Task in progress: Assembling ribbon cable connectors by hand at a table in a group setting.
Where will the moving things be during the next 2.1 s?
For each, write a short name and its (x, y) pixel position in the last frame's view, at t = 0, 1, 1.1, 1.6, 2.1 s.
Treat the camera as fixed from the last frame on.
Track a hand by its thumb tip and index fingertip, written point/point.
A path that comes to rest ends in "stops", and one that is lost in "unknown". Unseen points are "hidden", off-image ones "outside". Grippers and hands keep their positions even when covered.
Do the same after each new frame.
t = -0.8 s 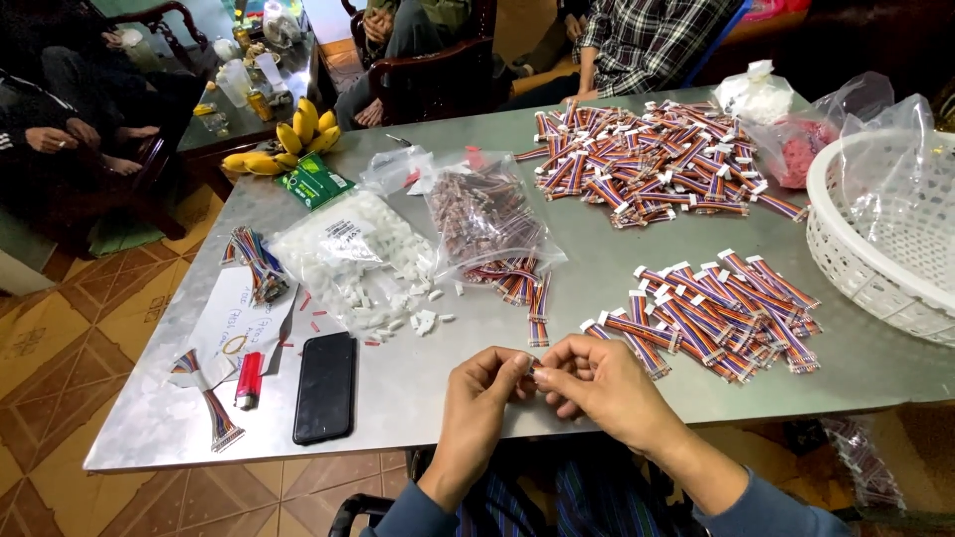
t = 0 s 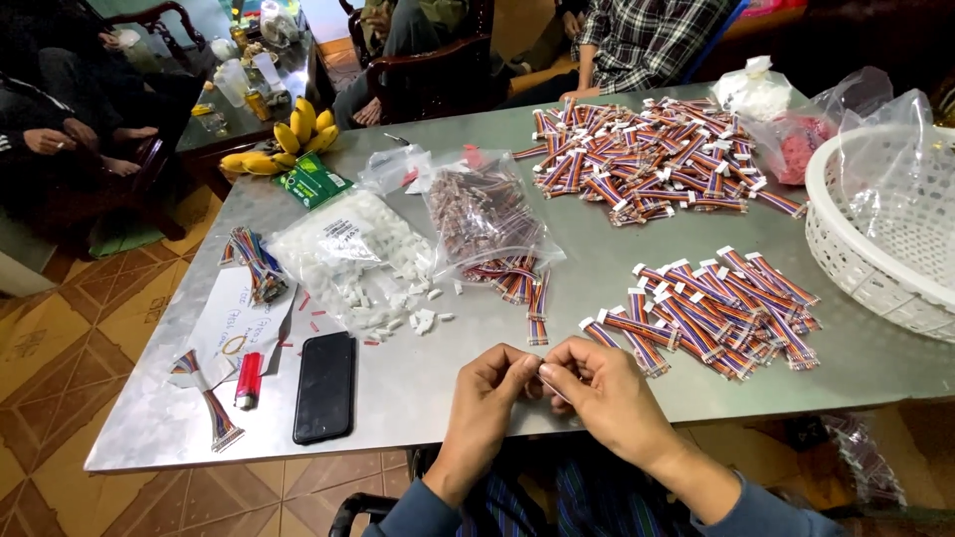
ribbon cable with white connector: (539, 373) (529, 368) (532, 371) (603, 318) (602, 317)
left hand: (534, 357)/(537, 378) (522, 348)/(527, 371) (524, 353)/(527, 375) (560, 326)/(518, 324) (486, 321)/(503, 304)
right hand: (541, 369)/(542, 385) (535, 372)/(546, 395) (535, 373)/(544, 396) (602, 323)/(604, 343) (605, 327)/(603, 343)

